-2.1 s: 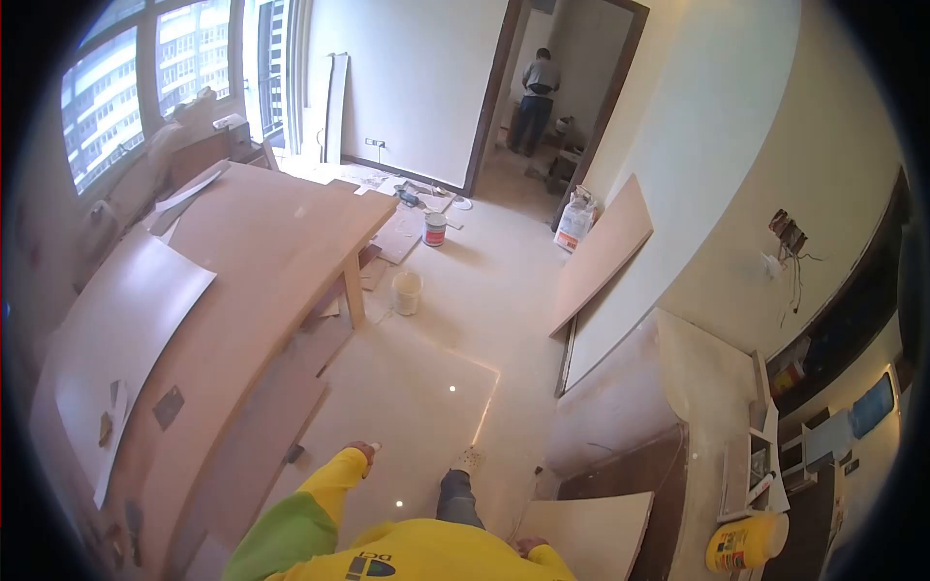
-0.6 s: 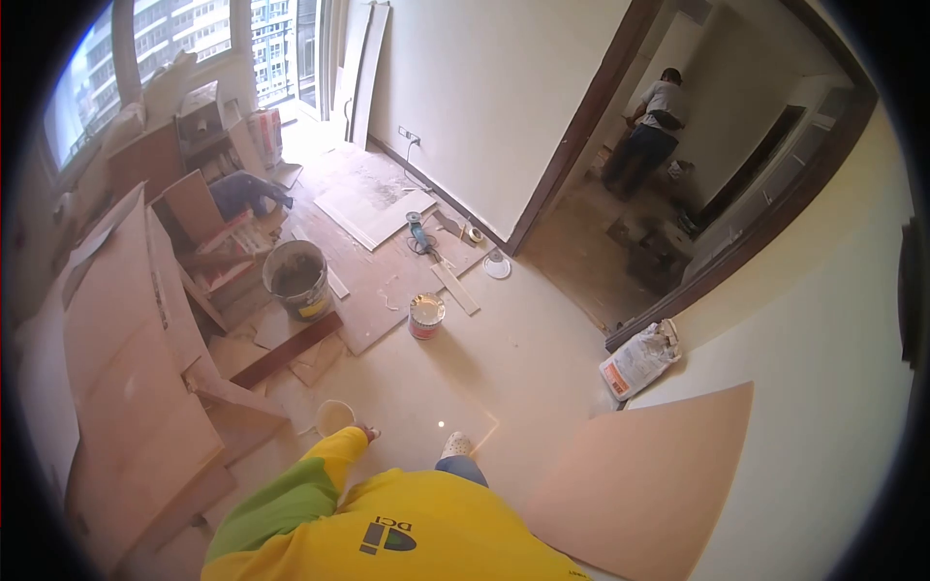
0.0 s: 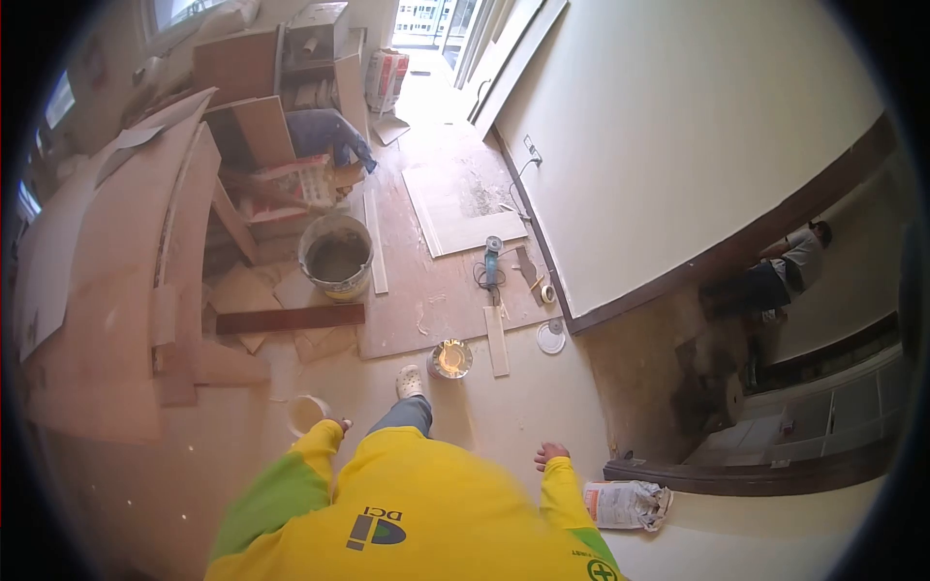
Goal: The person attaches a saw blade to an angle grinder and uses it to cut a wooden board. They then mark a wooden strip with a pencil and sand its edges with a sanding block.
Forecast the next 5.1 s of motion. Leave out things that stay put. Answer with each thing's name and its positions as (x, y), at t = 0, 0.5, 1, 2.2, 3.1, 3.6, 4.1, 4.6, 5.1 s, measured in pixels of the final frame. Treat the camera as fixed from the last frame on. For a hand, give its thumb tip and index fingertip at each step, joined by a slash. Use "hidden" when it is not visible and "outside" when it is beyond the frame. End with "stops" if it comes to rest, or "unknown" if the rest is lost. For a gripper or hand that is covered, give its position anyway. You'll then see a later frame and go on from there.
yellow circular saw blade: hidden (397, 287) (407, 262) (400, 224) (401, 206) (383, 226) (388, 225) (387, 229) (376, 241)
small white and red paint can: (450, 360) (450, 360) (450, 360) (436, 333) (428, 229) hidden hidden hidden hidden
left hand: (351, 417)/(343, 427) (399, 263)/(396, 277) (410, 248)/(405, 258) (396, 220)/(398, 226) (395, 204)/(395, 202) (375, 223)/(373, 221) (381, 228)/(378, 222) (382, 233)/(377, 225) (371, 245)/(363, 237)
right hand: (542, 438)/(543, 439) (503, 317)/(513, 323) (481, 249)/(488, 245) (439, 330)/(439, 334) (394, 277)/(393, 275) (448, 208)/(450, 207) (442, 223)/(443, 222) (430, 222)/(427, 221) (420, 226)/(416, 224)

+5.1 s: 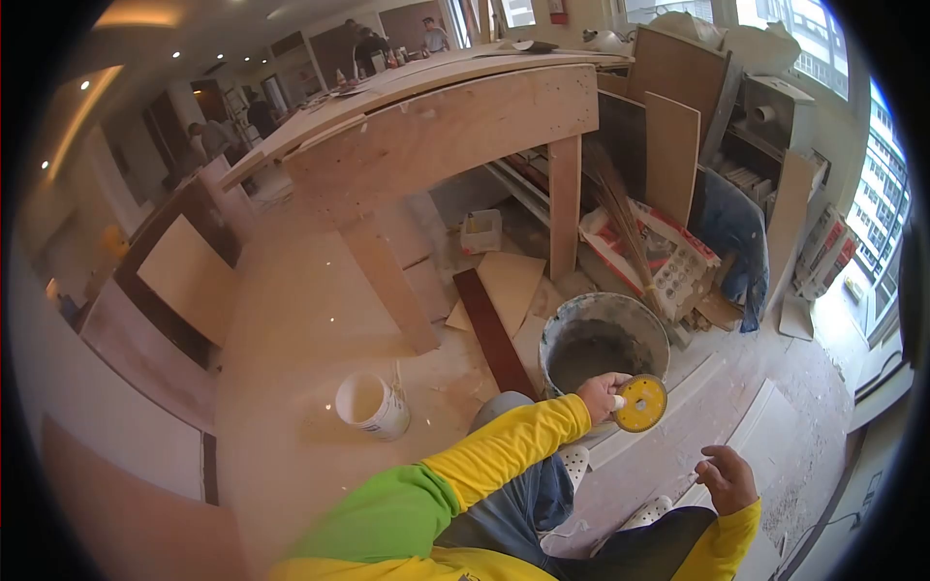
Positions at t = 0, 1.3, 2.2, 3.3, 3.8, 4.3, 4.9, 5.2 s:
yellow circular saw blade: (639, 402) (659, 409) (659, 471) (681, 445) hidden hidden (686, 448) (686, 448)
teal angle grinder: outside outside outside (730, 521) (724, 433) (745, 412) (765, 393) (765, 391)
left hand: (626, 396)/(635, 375) (633, 394)/(644, 377) (648, 446)/(650, 438) (683, 464)/(680, 452) (729, 449)/(724, 433) (721, 455)/(733, 422) (687, 423)/(693, 402) (634, 408)/(630, 385)
right hand: (704, 464)/(705, 453) (721, 485)/(725, 476) (770, 509)/(765, 501) (711, 533)/(717, 534) (710, 455)/(714, 446) (742, 424)/(736, 422) (753, 403)/(767, 407) (754, 400)/(768, 404)

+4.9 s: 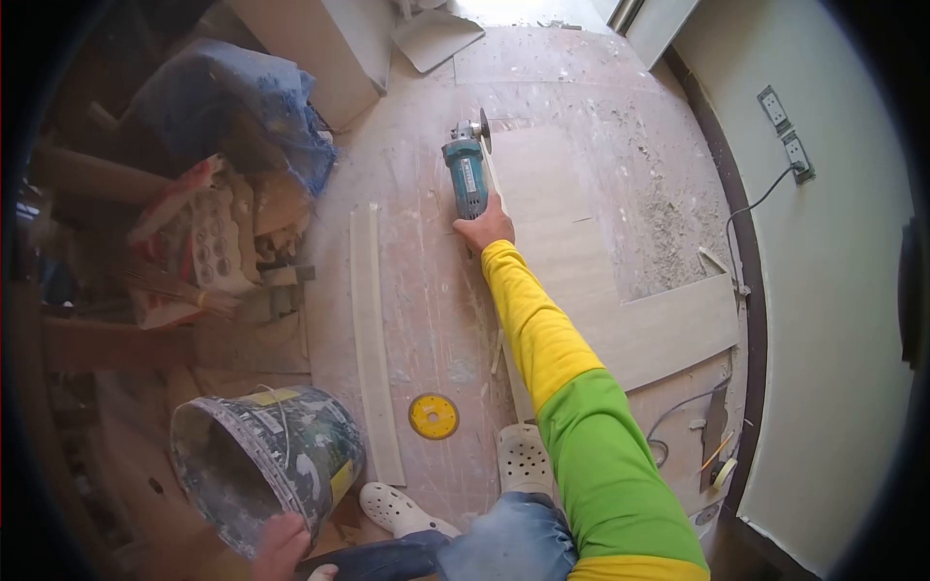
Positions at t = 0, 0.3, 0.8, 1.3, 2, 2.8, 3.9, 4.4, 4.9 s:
teal angle grinder: (468, 177) (462, 173) (460, 173) (461, 168) (462, 173) (466, 187) (462, 180) (478, 233) (465, 192)
left hand: (332, 572)/(306, 529) outside outside outside stops
right hand: (459, 219)/(492, 188) (458, 211)/(488, 182) (458, 211)/(488, 181) (459, 207)/(487, 181) (458, 212)/(490, 187) (464, 227)/(493, 199) (461, 218)/(491, 194) (475, 271)/(503, 241) (463, 229)/(493, 203)

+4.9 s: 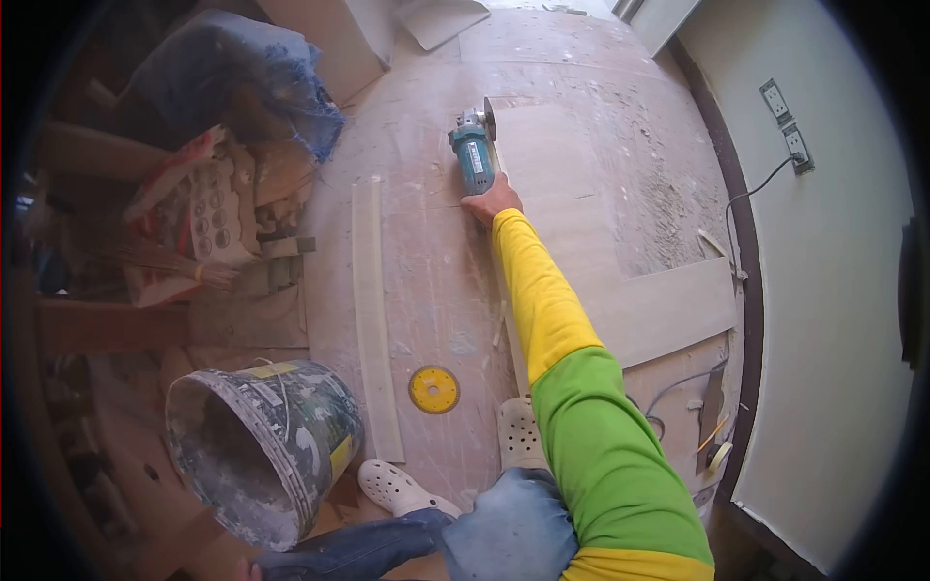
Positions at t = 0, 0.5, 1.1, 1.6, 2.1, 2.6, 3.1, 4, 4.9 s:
teal angle grinder: (474, 160) (483, 200) (477, 175) (484, 198) (487, 213) (476, 166) (485, 210) (478, 178) (479, 180)
right hand: (468, 199)/(498, 176) (478, 247)/(509, 218) (473, 215)/(503, 190) (478, 245)/(510, 212) (482, 262)/(514, 230) (471, 208)/(499, 183) (479, 259)/(512, 226) (473, 222)/(502, 196) (475, 224)/(503, 199)

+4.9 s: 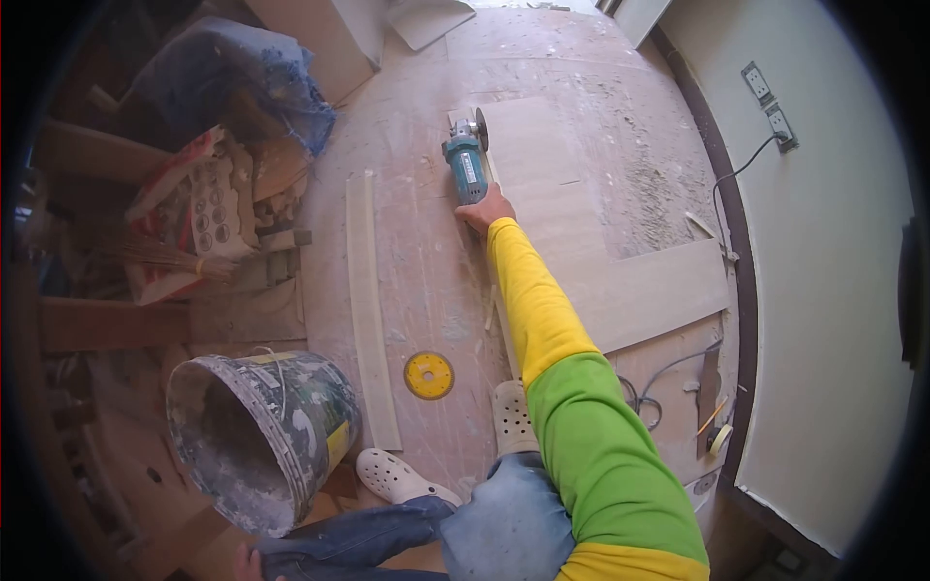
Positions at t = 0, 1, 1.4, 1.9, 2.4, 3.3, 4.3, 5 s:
teal angle grinder: (466, 168) (480, 223) (469, 182) (479, 213) (475, 199) (484, 237) stops
left hand: (283, 573)/(255, 548) outside outside/(262, 566) outside/(263, 558) outside/(265, 567) outside/(273, 580) outside outside
right hand: (463, 210)/(490, 186) (476, 267)/(504, 235) (466, 226)/(494, 199) (474, 261)/(504, 229) (471, 246)/(500, 216) (479, 284)/(507, 253) (480, 291)/(509, 258) (480, 292)/(508, 258)

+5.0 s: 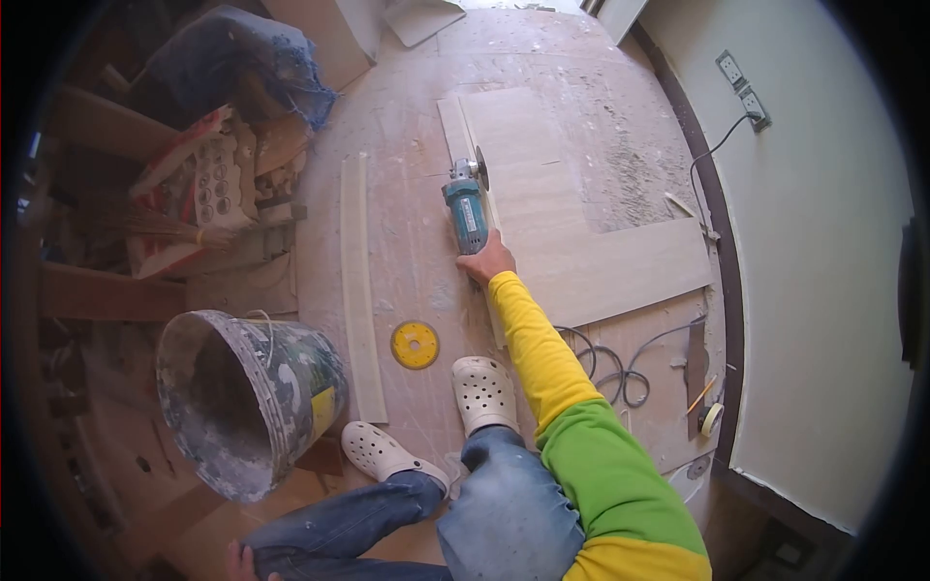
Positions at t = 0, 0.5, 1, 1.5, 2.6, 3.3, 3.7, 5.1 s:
teal angle grinder: (466, 214) (463, 196) (471, 222) (464, 203) (467, 210) (477, 249) (469, 223) (467, 208)
right hand: (463, 258)/(491, 228) (459, 239)/(487, 212) (465, 267)/(494, 238) (462, 246)/(489, 219) (465, 255)/(492, 227) (472, 294)/(500, 262) (468, 267)/(496, 238) (464, 252)/(490, 225)

